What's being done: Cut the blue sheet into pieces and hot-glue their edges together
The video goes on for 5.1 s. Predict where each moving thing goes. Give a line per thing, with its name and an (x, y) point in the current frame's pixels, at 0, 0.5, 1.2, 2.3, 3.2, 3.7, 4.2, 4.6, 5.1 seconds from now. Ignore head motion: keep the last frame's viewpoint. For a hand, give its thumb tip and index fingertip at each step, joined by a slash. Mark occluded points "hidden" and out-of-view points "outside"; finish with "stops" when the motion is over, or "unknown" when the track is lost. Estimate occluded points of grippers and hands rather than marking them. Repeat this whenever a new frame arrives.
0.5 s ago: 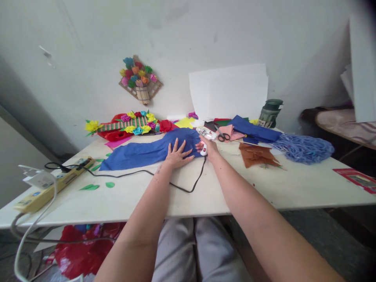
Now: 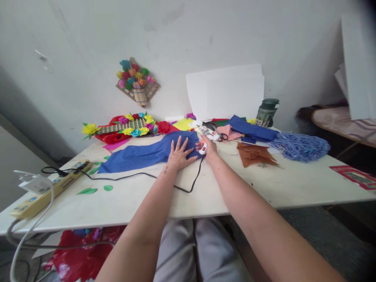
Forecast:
left hand: (196, 158)/(194, 148) (190, 158)/(188, 145) (188, 158)/(188, 147) (172, 144)/(171, 141) (191, 156)/(189, 141) (194, 157)/(194, 143) (191, 154)/(189, 140) (190, 158)/(190, 149) (186, 155)/(186, 144)

